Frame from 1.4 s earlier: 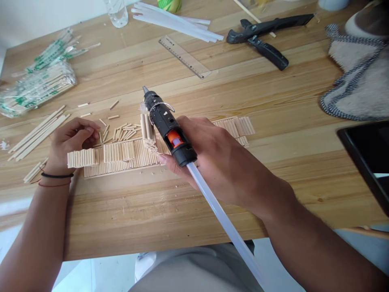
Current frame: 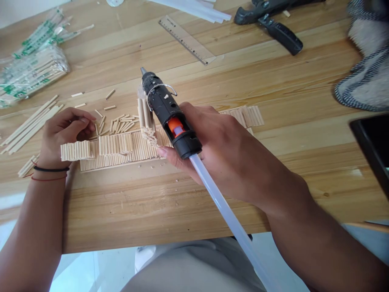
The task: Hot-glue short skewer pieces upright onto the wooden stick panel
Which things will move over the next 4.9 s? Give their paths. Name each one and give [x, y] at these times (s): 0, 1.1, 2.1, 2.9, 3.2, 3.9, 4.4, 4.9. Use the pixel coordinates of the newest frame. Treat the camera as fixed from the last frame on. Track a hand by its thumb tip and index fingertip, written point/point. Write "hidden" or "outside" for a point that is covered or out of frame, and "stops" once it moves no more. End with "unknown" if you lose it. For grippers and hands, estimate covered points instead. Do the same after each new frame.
black hot glue gun: [171, 118] [167, 127] stops
right hand: [174, 150]/[172, 141] [166, 147]/[165, 143] [165, 147]/[163, 144] [167, 146]/[165, 148] [166, 145]/[162, 147] [164, 146]/[162, 143] [163, 147]/[160, 140] [166, 150]/[161, 141]

